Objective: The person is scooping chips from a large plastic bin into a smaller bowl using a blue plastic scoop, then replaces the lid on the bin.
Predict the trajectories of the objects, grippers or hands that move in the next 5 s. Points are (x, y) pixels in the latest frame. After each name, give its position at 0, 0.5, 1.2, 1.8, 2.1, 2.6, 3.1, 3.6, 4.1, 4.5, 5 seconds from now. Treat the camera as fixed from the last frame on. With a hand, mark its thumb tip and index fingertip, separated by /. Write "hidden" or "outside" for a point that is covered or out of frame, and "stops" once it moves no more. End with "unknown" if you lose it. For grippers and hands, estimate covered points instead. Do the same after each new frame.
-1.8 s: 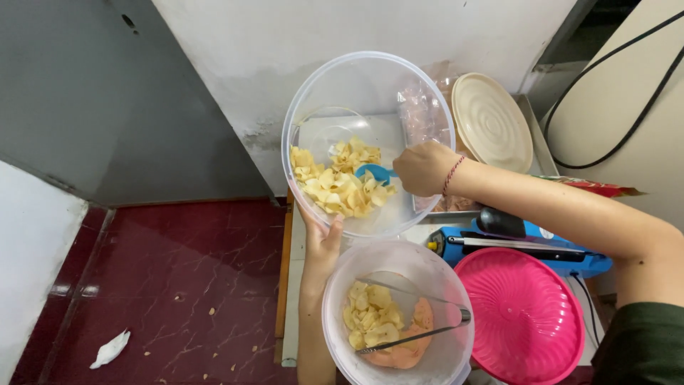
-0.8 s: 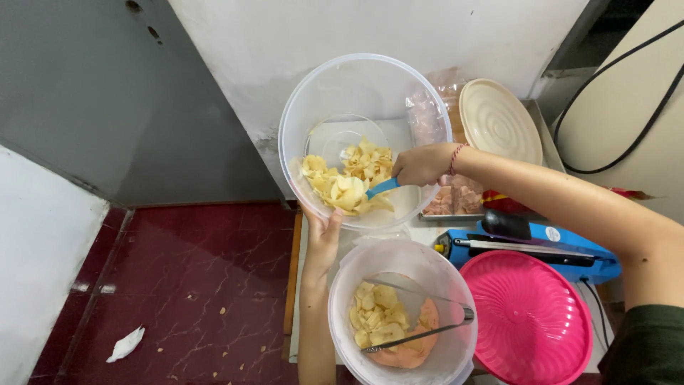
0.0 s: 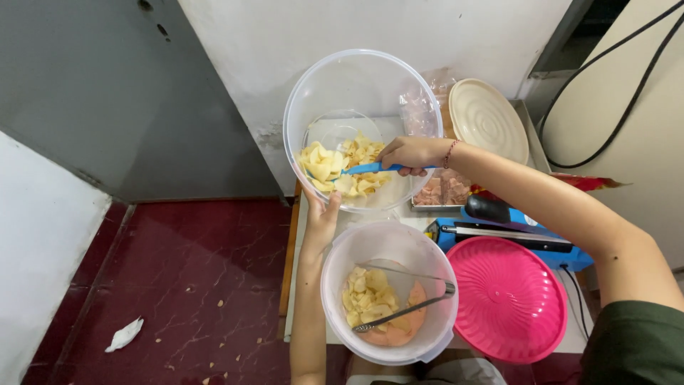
blue plastic scoop: (361, 169) (367, 159) (376, 181) (402, 249) (412, 260) (409, 250) (387, 218) (355, 132) (378, 142) (378, 167) (353, 181)
large clear plastic bin: (362, 130) (362, 135) (358, 138) (355, 139) (354, 142) (351, 144) (351, 141) (355, 137) (353, 138) (363, 142) (365, 139)
left hand: (340, 191)/(296, 162) (338, 196)/(295, 170) (339, 203)/(296, 177) (338, 206)/(296, 178) (335, 205)/(293, 182) (333, 203)/(291, 183) (333, 202)/(291, 182) (337, 204)/(293, 181) (336, 204)/(292, 181) (342, 202)/(294, 171) (344, 200)/(297, 170)
right hand: (386, 165)/(380, 170) (400, 160)/(390, 161) (415, 183)/(403, 181) (441, 259)/(423, 246) (451, 278)/(436, 259) (453, 271)/(439, 250) (446, 250)/(428, 225) (405, 161)/(392, 143) (400, 152)/(400, 156) (396, 177)/(400, 185) (375, 185)/(385, 191)

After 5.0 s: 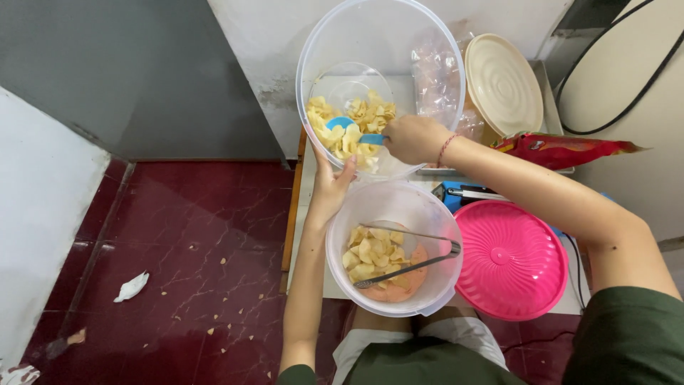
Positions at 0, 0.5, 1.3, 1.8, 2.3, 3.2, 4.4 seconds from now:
blue plastic scoop: (363, 137) (365, 142) (394, 138) (398, 129) (406, 117) (410, 210) (375, 107)
large clear plastic bin: (381, 87) (372, 87) (369, 84) (363, 81) (367, 83) (363, 91) (369, 84)
left hand: (356, 153)/(308, 119) (353, 152)/(305, 126) (349, 149)/(303, 126) (346, 148)/(301, 127) stops
right hand: (386, 142)/(396, 148) (390, 139)/(385, 141) (421, 135)/(416, 137) (418, 127)/(416, 133) (428, 116)/(422, 117) (464, 237)/(449, 218) (407, 117)/(394, 113)

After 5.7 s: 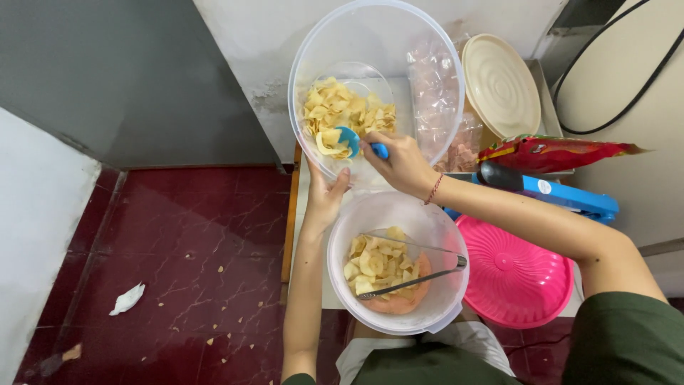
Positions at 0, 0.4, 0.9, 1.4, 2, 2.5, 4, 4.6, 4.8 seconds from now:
blue plastic scoop: (358, 143) (362, 142) (383, 141) (408, 134) (414, 131) (406, 128) (423, 160) (353, 129) (365, 135)
large clear plastic bin: (376, 94) (375, 93) (363, 85) (369, 84) (368, 83) (371, 84) (366, 91) (375, 93) (375, 92)
left hand: (346, 169)/(305, 135) (350, 167)/(307, 135) (340, 156)/(298, 134) (336, 148)/(300, 130) (335, 145)/(299, 127) (339, 148)/(301, 129) (338, 159)/(299, 141) (343, 162)/(303, 140) (344, 163)/(305, 140)
right hand: (361, 146)/(363, 147) (367, 146)/(368, 147) (413, 131)/(406, 142) (441, 109)/(432, 120) (455, 101)/(442, 116) (452, 104)/(438, 116) (465, 217)/(460, 207) (363, 157)/(362, 144) (378, 169)/(378, 158)

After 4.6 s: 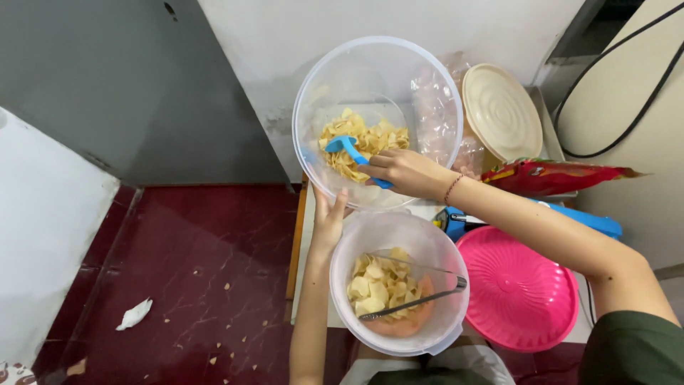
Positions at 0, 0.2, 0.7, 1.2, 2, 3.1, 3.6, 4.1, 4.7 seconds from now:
blue plastic scoop: (356, 156) (367, 162) (397, 160) (392, 163) (386, 169) (372, 159) (387, 160) (410, 150) (449, 222)
right hand: (364, 182)/(364, 170) (379, 194)/(379, 183) (399, 180)/(401, 175) (392, 184)/(392, 180) (387, 179)/(384, 176) (394, 160)/(383, 156) (422, 154)/(408, 153) (457, 150)/(440, 145) (507, 223)/(485, 215)

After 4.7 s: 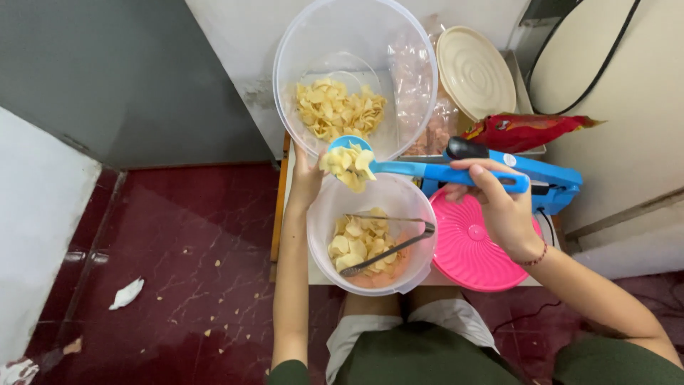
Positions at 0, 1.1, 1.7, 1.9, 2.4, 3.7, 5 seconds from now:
blue plastic scoop: (419, 170) (370, 122) (359, 127) (359, 123) (364, 120) (420, 181) (352, 129)
right hand: (472, 167)/(452, 162) (384, 146)/(385, 143) (377, 137)/(373, 138) (381, 124)/(373, 124) (397, 105)/(384, 109) (488, 215)/(464, 204) (356, 145)/(358, 145)

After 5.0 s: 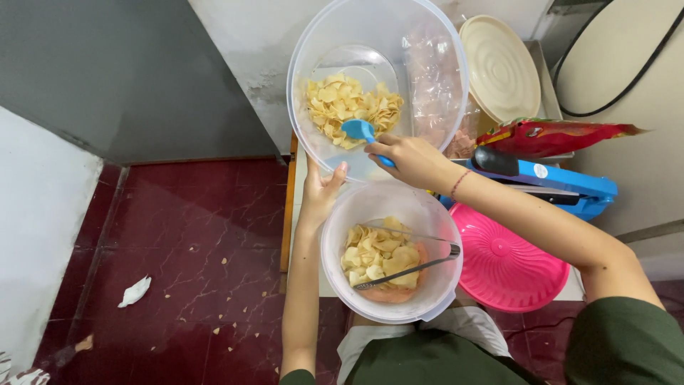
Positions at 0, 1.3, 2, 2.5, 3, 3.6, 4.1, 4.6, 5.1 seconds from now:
blue plastic scoop: (368, 138) (377, 133) (370, 139) (368, 141) (381, 130) (369, 120) (401, 124) (445, 207) (429, 178)
right hand: (372, 156)/(373, 155) (390, 158)/(392, 155) (376, 160)/(377, 157) (384, 155)/(380, 156) (408, 118)/(398, 125) (402, 113)/(391, 118) (460, 116)/(443, 125) (512, 233)/(489, 237) (477, 239)/(461, 228)

